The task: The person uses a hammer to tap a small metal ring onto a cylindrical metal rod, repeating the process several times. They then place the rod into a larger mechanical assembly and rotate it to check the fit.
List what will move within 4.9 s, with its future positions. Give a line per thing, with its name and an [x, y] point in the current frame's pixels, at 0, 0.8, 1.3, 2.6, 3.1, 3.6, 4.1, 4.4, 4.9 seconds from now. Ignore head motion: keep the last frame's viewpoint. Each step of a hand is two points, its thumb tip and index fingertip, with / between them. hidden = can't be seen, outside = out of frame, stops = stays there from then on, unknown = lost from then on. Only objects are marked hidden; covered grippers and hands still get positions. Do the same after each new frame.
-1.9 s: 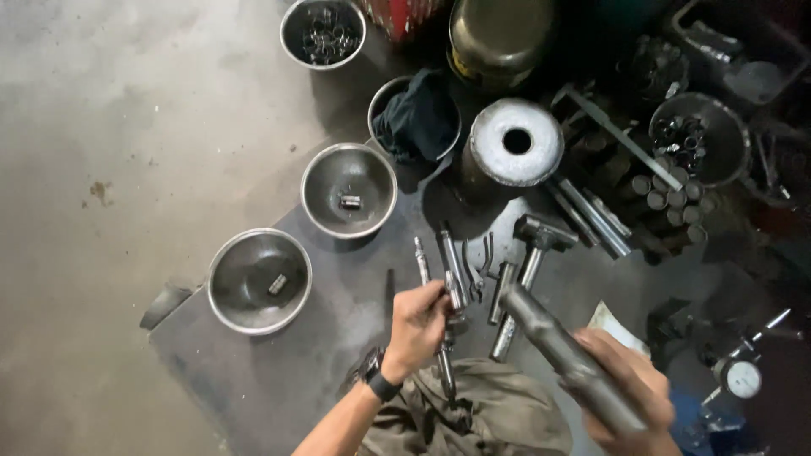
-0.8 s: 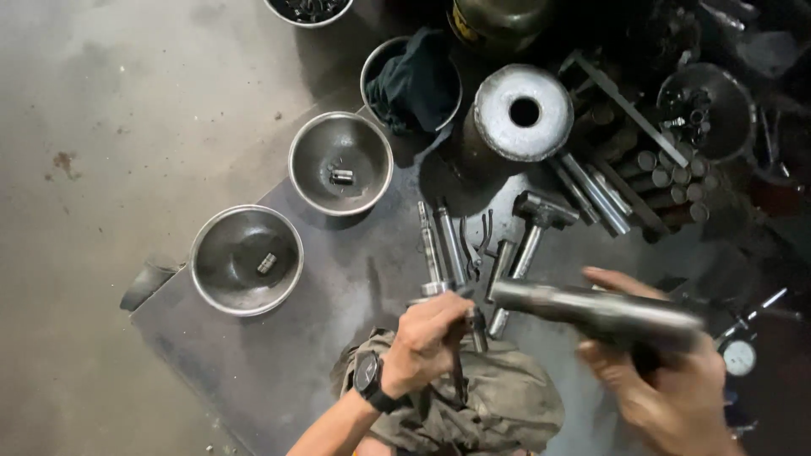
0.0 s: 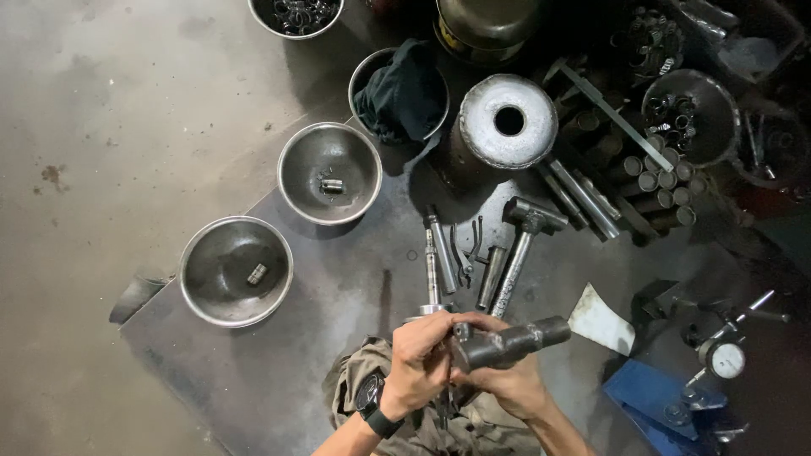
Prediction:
small steel hammer: [509, 348] [576, 337] [562, 278] [540, 317] [531, 360] [592, 391] [562, 309] [539, 287] [545, 290]
crankshaft with connecting rod: [438, 323] [434, 328] [424, 327] [417, 286] [423, 328] [428, 329] [427, 329] [431, 325] [443, 323]
short steel pin: [463, 332] [460, 324] [430, 320] [417, 279] [444, 298] [451, 310] [434, 296] [437, 295] [456, 296]
left hand: [450, 348]/[466, 324] [444, 328]/[453, 318] [420, 319]/[435, 308] [412, 294]/[421, 285] [439, 321]/[444, 313] [441, 330]/[446, 321] [437, 314]/[441, 305] [439, 311]/[440, 308] [454, 317]/[457, 311]
right hand: [458, 377]/[458, 319] [580, 358]/[578, 324] [553, 284]/[575, 254] [541, 333]/[542, 295] [523, 381]/[532, 324] [550, 383]/[548, 325] [553, 299]/[569, 276] [533, 292]/[552, 269] [450, 340]/[446, 264]

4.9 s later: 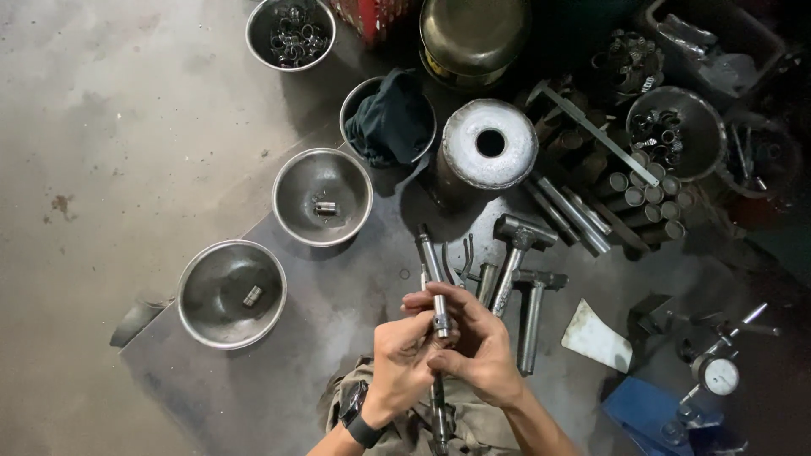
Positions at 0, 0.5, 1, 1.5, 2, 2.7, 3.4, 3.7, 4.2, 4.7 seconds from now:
crankshaft with connecting rod: [431, 342] [428, 346] [432, 347] [428, 346] [407, 299] stops
short steel pin: [441, 315] [445, 350] [446, 339] [439, 332] [397, 290] [413, 281] [409, 282] [407, 281] [417, 284] [417, 286]
left hand: [442, 336]/[444, 330] [440, 340]/[444, 327] [441, 356]/[441, 346] [433, 343]/[436, 337] [403, 295]/[399, 279] [411, 291]/[409, 277] [411, 293]/[396, 271] [409, 294]/[393, 280] [409, 295]/[404, 285] [409, 295]/[404, 287]
right hand: [432, 359]/[430, 284] [432, 390]/[436, 286] [437, 375]/[425, 316] [433, 377]/[433, 286] [447, 302]/[441, 292] [428, 280]/[424, 277] [423, 288]/[419, 278] [422, 287]/[419, 278] [427, 289]/[425, 280] [428, 292]/[426, 282]

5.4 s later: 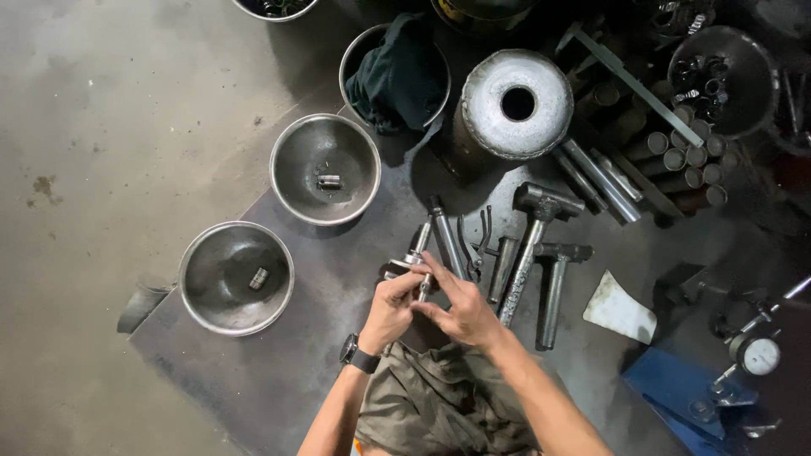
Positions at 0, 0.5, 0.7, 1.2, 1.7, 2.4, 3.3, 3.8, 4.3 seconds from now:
small steel hammer: [555, 285] [555, 285] [555, 285] [555, 285] [555, 285] [555, 285] [555, 285] [714, 385] outside
crankshaft with connecting rod: [405, 272] [394, 267] [388, 267] [393, 267] [391, 270] [395, 264] [409, 290] [452, 349] [429, 387]
short steel pin: [424, 286] [416, 284] [411, 275] [409, 261] [414, 263] [419, 272] [539, 125] stops
left hand: [412, 287]/[424, 275] [403, 292]/[417, 283] [404, 293]/[410, 271] [401, 268]/[397, 257] [402, 270]/[399, 259] [404, 280]/[406, 257] [401, 280]/[404, 269] [468, 328]/[474, 324] [456, 378]/[466, 363]
right hand: [414, 310]/[424, 251] [424, 278]/[422, 270] [420, 264]/[419, 266] [419, 266]/[415, 256] [426, 269]/[426, 260] [418, 278]/[420, 272] [572, 210]/[615, 208] [673, 396]/[657, 331] outside/[564, 434]

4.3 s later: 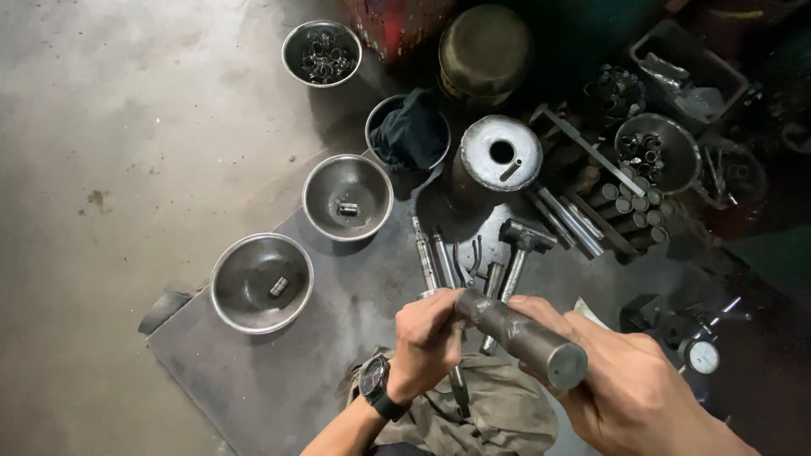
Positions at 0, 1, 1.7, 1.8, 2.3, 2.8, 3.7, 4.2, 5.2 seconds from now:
small steel hammer: [522, 342] [548, 351] [642, 324] [637, 282] [554, 286] [541, 287] stops
crankshaft with connecting rod: [440, 319] [444, 325] [444, 318] [445, 312] [413, 280] [408, 273] [409, 278] [410, 280] [429, 311]
short steel pin: [511, 170] [511, 170] [511, 170] [511, 170] [511, 170] [480, 208] [427, 276] [424, 278] [438, 301]
left hand: [459, 316]/[468, 294] [467, 318]/[471, 303] [456, 312]/[468, 299] [462, 304]/[464, 298] [409, 273]/[405, 263] [410, 276]/[407, 263] [416, 278]/[415, 264] [417, 281]/[416, 266] [433, 306]/[438, 295]
right hand: [534, 367]/[533, 300] [564, 369]/[554, 310] [633, 351]/[629, 303] [623, 306]/[628, 274] [543, 298]/[562, 275] [480, 209]/[478, 205] [436, 279]/[432, 271] [433, 280]/[431, 275] [441, 307]/[452, 258]

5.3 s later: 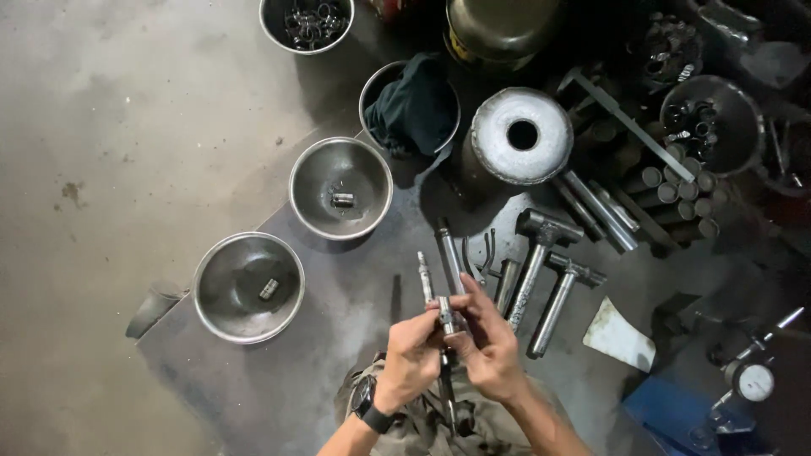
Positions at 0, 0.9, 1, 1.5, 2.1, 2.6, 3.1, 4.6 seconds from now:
crankshaft with connecting rod: [437, 336] [437, 352] [436, 350] [435, 348] [418, 333] [405, 287] [397, 281] [409, 267]
short steel pin: [447, 315] [453, 353] [453, 344] [452, 343] [434, 332] [404, 282] [407, 272] [366, 206]
left hand: [443, 333]/[457, 309] [448, 347]/[456, 340] [452, 350]/[456, 343] [445, 355]/[454, 341] [424, 345]/[426, 336] [405, 285]/[404, 269] [406, 281]/[389, 268] [390, 286]/[388, 275]
right hand: [448, 336]/[465, 274] [445, 385]/[432, 319] [449, 374]/[439, 315] [452, 370]/[438, 317] [444, 328]/[422, 297] [433, 296]/[431, 276] [415, 281]/[414, 268] [407, 285]/[401, 262]

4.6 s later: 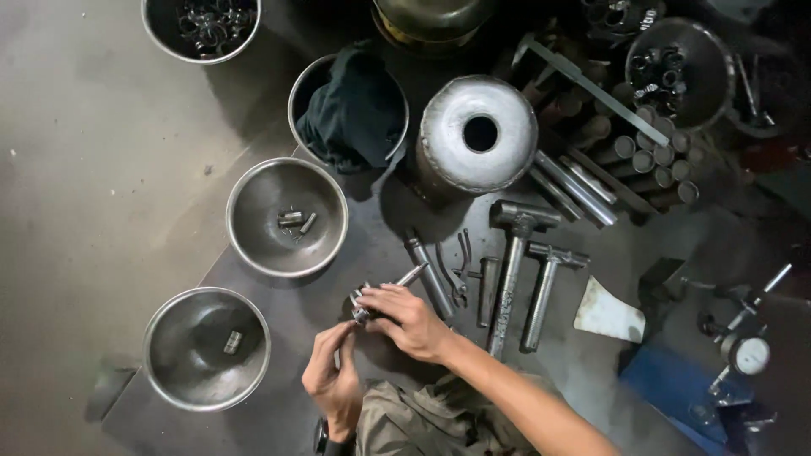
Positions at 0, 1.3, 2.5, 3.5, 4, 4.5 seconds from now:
crankshaft with connecting rod: [370, 305] outside outside outside outside outside
dial gauge on stand: [748, 346] [748, 346] [748, 346] [662, 326] outside outside
right hand: [371, 325]/[360, 302] outside outside outside outside outside/[809, 394]

